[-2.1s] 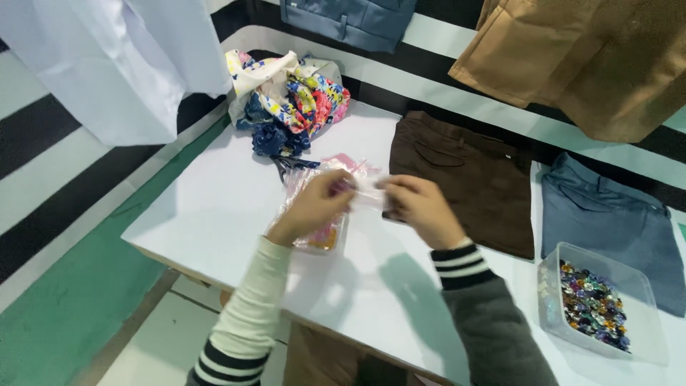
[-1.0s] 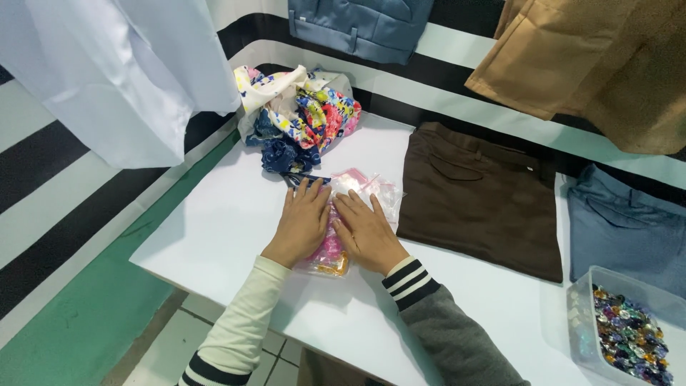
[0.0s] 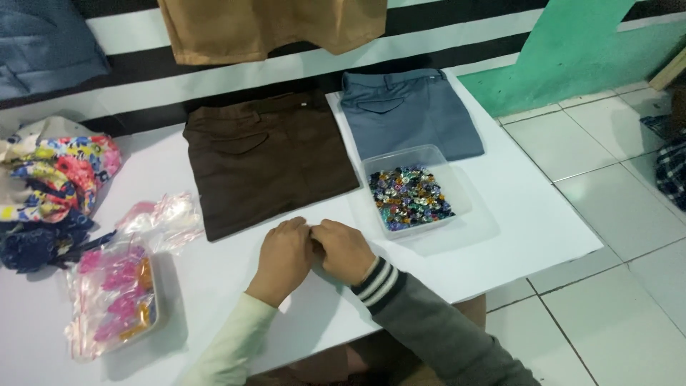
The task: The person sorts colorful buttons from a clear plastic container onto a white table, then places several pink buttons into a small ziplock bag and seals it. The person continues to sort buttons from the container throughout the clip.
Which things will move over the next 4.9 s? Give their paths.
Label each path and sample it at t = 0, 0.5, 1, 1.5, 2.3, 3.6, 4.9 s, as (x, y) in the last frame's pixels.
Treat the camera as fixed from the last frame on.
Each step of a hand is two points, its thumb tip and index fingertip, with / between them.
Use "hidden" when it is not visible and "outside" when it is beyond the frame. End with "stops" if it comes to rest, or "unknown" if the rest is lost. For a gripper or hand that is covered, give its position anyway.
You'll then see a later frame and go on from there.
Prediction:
left hand: (307, 244)/(307, 233) (385, 188)/(387, 185) (363, 160)/(375, 152) (397, 223)/(392, 224) (382, 196)/(386, 194) (382, 197)/(385, 196) (385, 173)/(381, 174)
right hand: (322, 244)/(312, 239) (405, 191)/(397, 190) (382, 195)/(381, 192) (417, 197)/(405, 196) (435, 156)/(432, 146) (417, 176)/(405, 173) (406, 194)/(396, 185)

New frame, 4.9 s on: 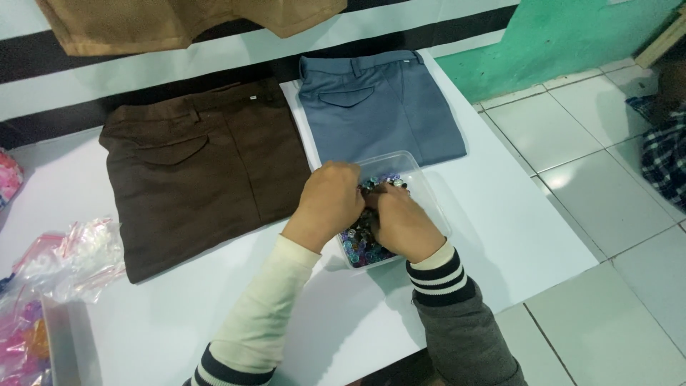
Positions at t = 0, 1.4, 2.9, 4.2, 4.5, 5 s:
left hand: (353, 190)/(350, 190) (341, 205)/(346, 205) (349, 194)/(351, 193) (356, 214)/(360, 213) (360, 212)/(364, 211) (366, 205)/(364, 215)
right hand: (379, 218)/(367, 205) (392, 212)/(381, 202) (359, 236)/(345, 217) (404, 202)/(393, 180) (409, 219)/(394, 209) (407, 212)/(393, 198)

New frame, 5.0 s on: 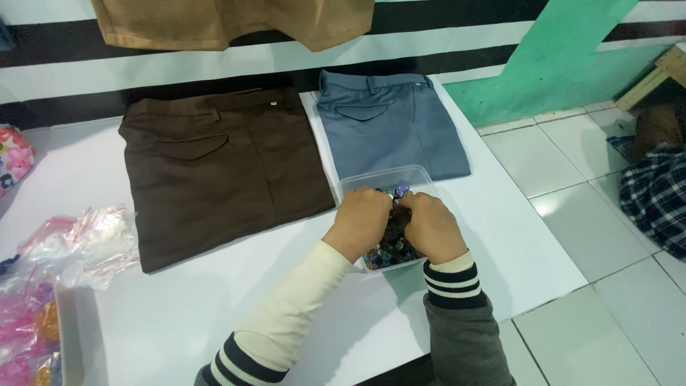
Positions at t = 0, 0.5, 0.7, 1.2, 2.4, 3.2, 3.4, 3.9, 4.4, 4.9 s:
left hand: (375, 212)/(373, 222) (372, 213)/(369, 224) (375, 210)/(372, 222) (368, 206)/(372, 203) (239, 271)/(237, 260) (347, 245)/(366, 235) (357, 229)/(366, 227) (358, 232)/(359, 233) (379, 251)/(383, 249) (352, 228)/(358, 218)
right hand: (415, 222)/(401, 208) (411, 217)/(396, 207) (409, 218)/(394, 205) (387, 198)/(379, 186) (251, 265)/(246, 255) (370, 234)/(389, 269) (379, 224)/(394, 255) (387, 208)/(389, 227) (401, 203)/(392, 185) (408, 222)/(393, 214)

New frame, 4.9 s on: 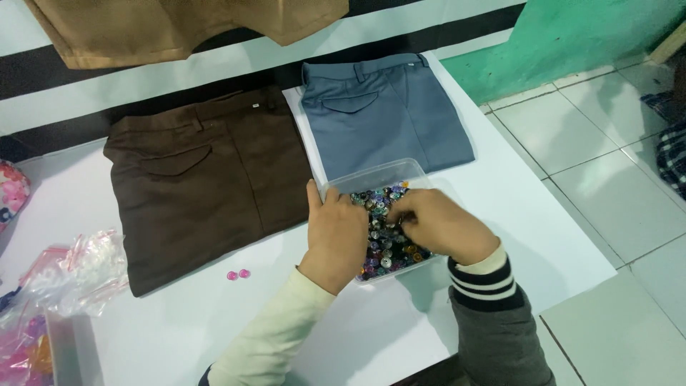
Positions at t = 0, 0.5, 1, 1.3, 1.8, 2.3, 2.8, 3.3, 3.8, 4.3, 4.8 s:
left hand: (345, 236)/(351, 224) (346, 233)/(351, 209) (341, 230)/(345, 214) (360, 245)/(359, 230) (323, 209)/(342, 197) (344, 230)/(342, 233) (346, 225)/(349, 225) (366, 213)/(372, 207) (372, 229)/(371, 221) (379, 221)/(383, 218) (368, 215)/(375, 208)
right hand: (405, 225)/(388, 216) (375, 228)/(364, 205) (392, 206)/(383, 188) (389, 201)/(381, 183) (392, 225)/(373, 230) (404, 196)/(388, 199) (394, 215)/(380, 210) (394, 218)/(387, 219) (386, 252)/(388, 259) (423, 198)/(404, 187) (413, 226)/(407, 216)

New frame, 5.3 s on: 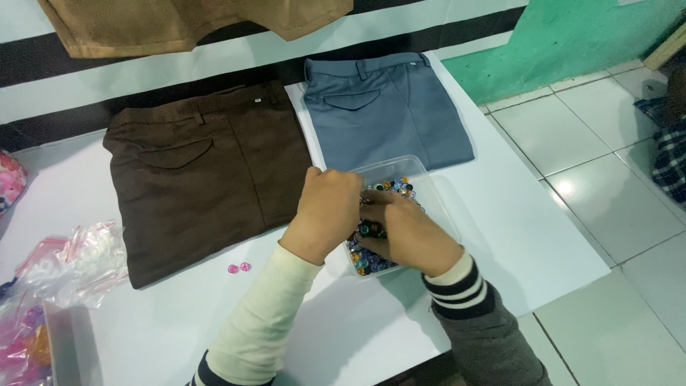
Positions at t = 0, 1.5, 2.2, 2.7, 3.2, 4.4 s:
left hand: (343, 202)/(343, 207) (388, 226)/(399, 217) (372, 208)/(373, 211) (368, 191)/(373, 192) (371, 203)/(374, 198) (358, 199)/(350, 200)
right hand: (357, 239)/(350, 214) (417, 191)/(399, 167) (409, 218)/(394, 177) (394, 210)/(374, 185) (416, 190)/(399, 168) (394, 207)/(380, 200)

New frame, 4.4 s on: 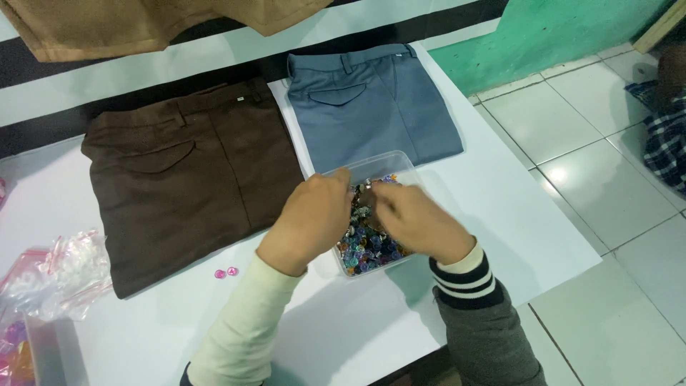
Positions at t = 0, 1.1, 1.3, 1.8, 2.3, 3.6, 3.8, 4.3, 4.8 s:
left hand: (345, 196)/(337, 197) (348, 198)/(350, 198) (384, 221)/(392, 213) (345, 204)/(347, 205) (357, 203)/(360, 206) (344, 198)/(346, 201) (343, 198)/(345, 202) (339, 199)/(341, 200) (362, 211)/(362, 203)
right hand: (381, 203)/(368, 196) (373, 211)/(354, 198) (406, 190)/(386, 167) (399, 203)/(390, 191) (395, 193)/(375, 180) (380, 222)/(361, 220) (397, 210)/(381, 201) (391, 221)/(379, 213) (410, 200)/(396, 186)

